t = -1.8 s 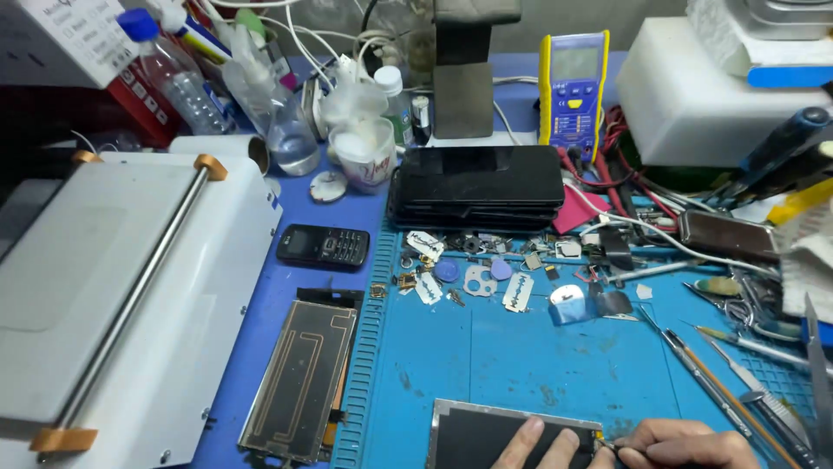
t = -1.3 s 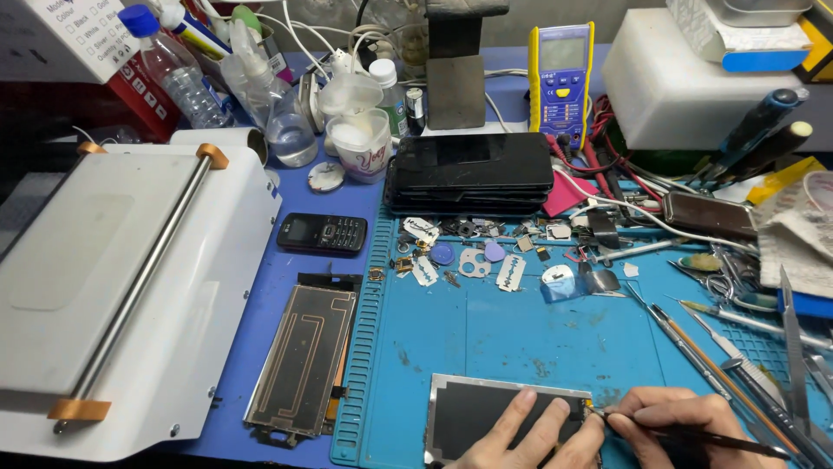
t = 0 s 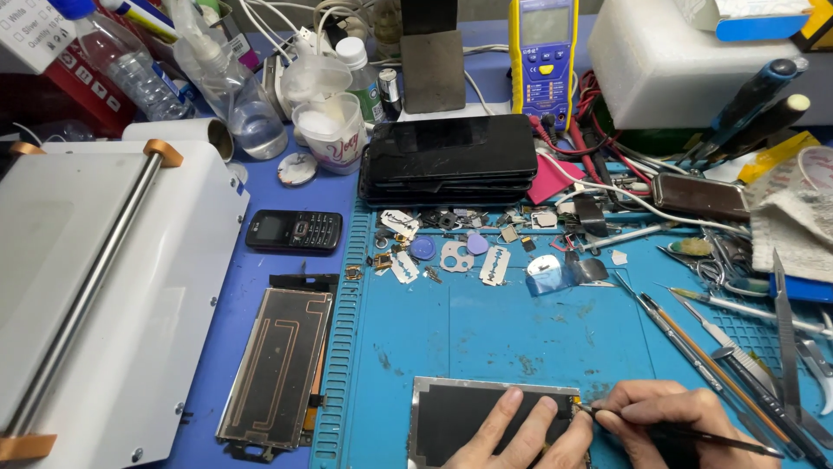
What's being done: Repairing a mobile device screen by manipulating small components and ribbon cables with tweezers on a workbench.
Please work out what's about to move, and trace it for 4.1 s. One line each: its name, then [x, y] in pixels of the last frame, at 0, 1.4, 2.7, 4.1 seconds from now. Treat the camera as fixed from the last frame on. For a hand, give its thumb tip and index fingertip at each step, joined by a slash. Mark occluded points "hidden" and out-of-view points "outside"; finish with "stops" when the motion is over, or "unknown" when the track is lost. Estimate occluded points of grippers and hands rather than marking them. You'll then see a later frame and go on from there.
black curved-tip tweezers: [670, 430] [632, 422] [646, 428] [636, 425]
left hand: [573, 447]/[582, 425] [548, 441]/[537, 448] stops
right hand: [608, 422]/[643, 413] [623, 431]/[652, 419] [629, 427]/[633, 452] [626, 431]/[652, 424]

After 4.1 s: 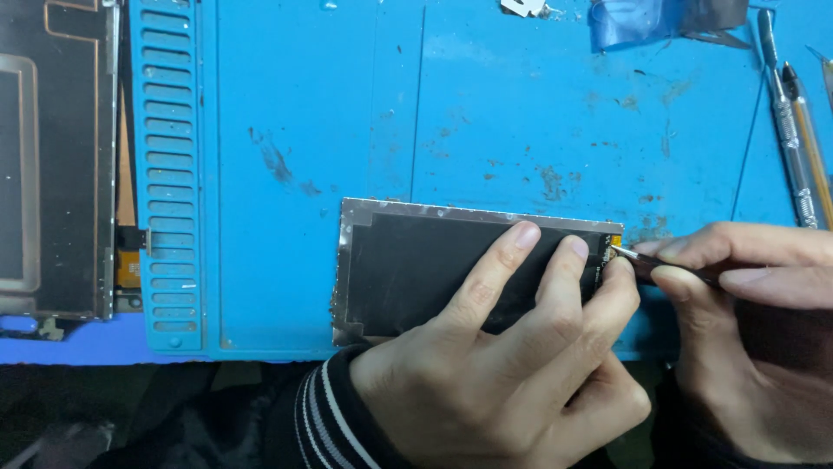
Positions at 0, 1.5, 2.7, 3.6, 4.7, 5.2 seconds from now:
black curved-tip tweezers: [708, 278] outside [760, 263] stops
silver metal pry tool with flat blade: [786, 130] [786, 130] outside [828, 333] [793, 349] [786, 348]
left hand: [607, 329]/[585, 344] [686, 406]/[697, 399] outside [637, 376]/[604, 402] [628, 336]/[609, 361] [621, 346]/[596, 371]
right hand: [673, 275]/[742, 281] outside outside [754, 309]/[781, 302] [751, 321]/[716, 315] [732, 324]/[725, 315]

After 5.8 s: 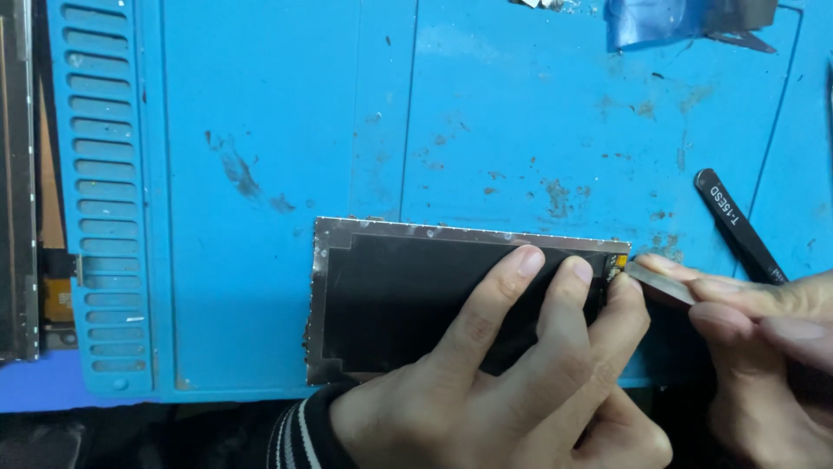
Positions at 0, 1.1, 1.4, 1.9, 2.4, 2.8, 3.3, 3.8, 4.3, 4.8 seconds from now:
silver metal pry tool with flat blade: [768, 335] [766, 326] [758, 323] [751, 322] [753, 319] [764, 318] [778, 358] [773, 270] [787, 284] outside
left hand: [612, 340]/[583, 369] [611, 357]/[575, 385] [608, 354]/[571, 383] [605, 353]/[566, 388] [603, 355]/[565, 381] [606, 361]/[573, 390] [607, 369]/[615, 324] [579, 255]/[631, 242] [570, 268]/[627, 259] [650, 351]/[651, 356]
right hand: [714, 318]/[740, 316] [709, 310]/[702, 307] [694, 314]/[756, 299] [698, 313]/[702, 325] [695, 304]/[730, 303] [699, 310]/[748, 304] [670, 318]/[751, 329] [683, 250]/[727, 250] [695, 269]/[738, 255] [700, 278]/[774, 305]

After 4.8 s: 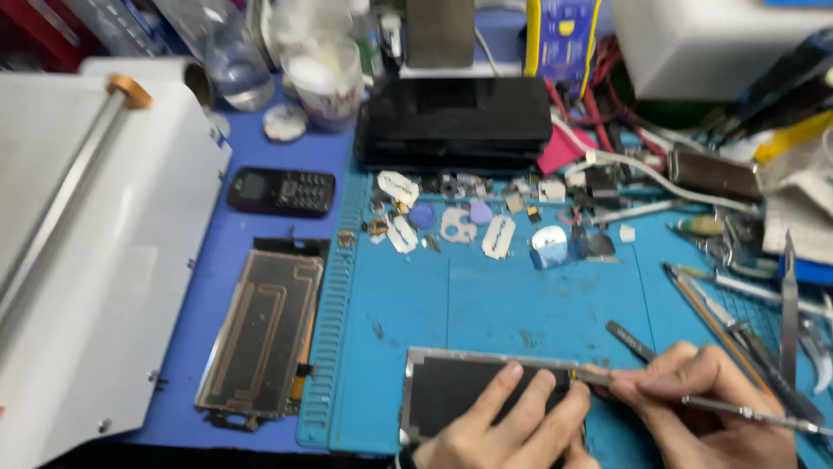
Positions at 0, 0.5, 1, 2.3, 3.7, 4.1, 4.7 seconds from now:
black curved-tip tweezers: [643, 353] [643, 353] [643, 353] [643, 353] [643, 353] [643, 353] [681, 359]
silver metal pry tool with flat blade: [703, 404] [670, 400] [652, 393] [660, 391] [733, 398] outside outside
left hand: [576, 419]/[573, 419] [555, 420]/[541, 429] [539, 401]/[528, 416] [536, 396]/[523, 411] [548, 412]/[532, 423] [572, 445]/[558, 460] [601, 422]/[585, 438]
right hand: [621, 393]/[657, 404] [620, 398]/[657, 385] [627, 391]/[647, 387] [642, 389]/[659, 380] [714, 382]/[704, 380] outside [704, 378]/[697, 359]

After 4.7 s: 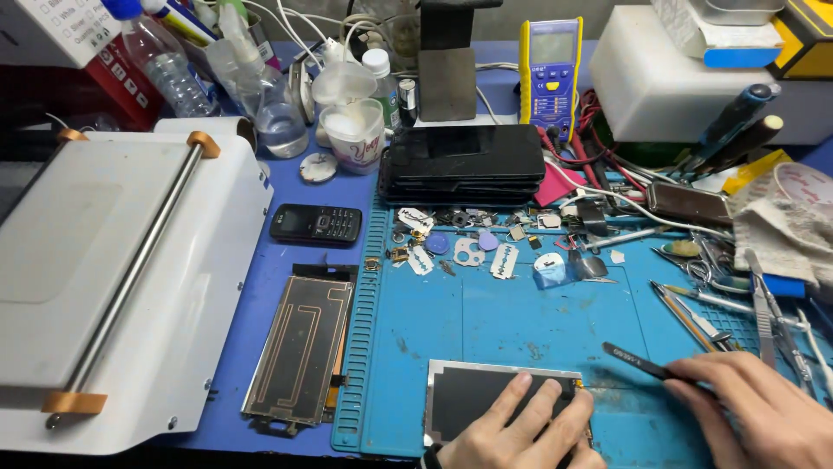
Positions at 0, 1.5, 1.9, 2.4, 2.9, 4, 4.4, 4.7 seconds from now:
black curved-tip tweezers: [661, 374] [692, 404] [707, 382] [706, 416] [667, 445] [674, 453] [670, 442] [673, 442]
left hand: [588, 423]/[574, 436] [583, 422]/[585, 425] [584, 426]/[586, 413] [586, 430]/[573, 446] [562, 436]/[552, 448] [554, 423]/[542, 439] stops
right hand: [685, 393]/[676, 374] [636, 381]/[638, 359] [635, 381]/[652, 371] [629, 414]/[652, 392] [634, 441]/[655, 418] [656, 458]/[660, 429] [657, 451]/[665, 427] [663, 448]/[671, 430]

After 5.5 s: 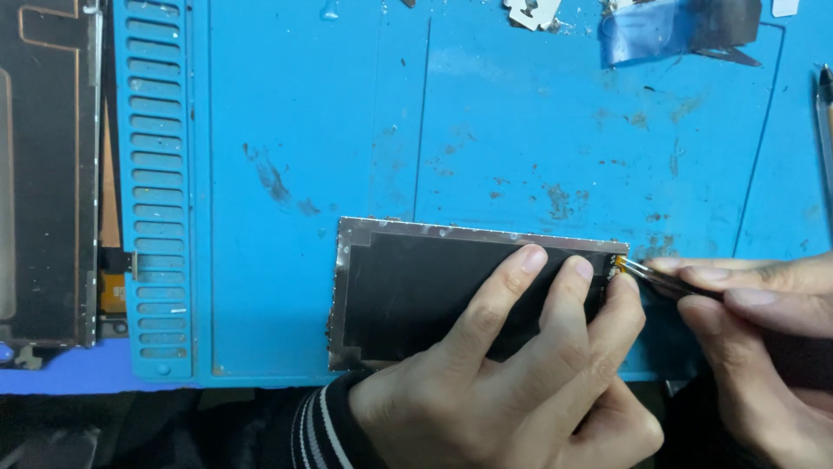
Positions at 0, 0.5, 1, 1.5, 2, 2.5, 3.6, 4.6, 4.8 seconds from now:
right hand: [698, 316]/[746, 290] [711, 313]/[734, 301] [702, 315]/[747, 288] [713, 305]/[743, 291] [703, 314]/[748, 293] [708, 312]/[739, 295] [702, 314]/[748, 295] [706, 310]/[750, 292] [704, 307]/[742, 295]

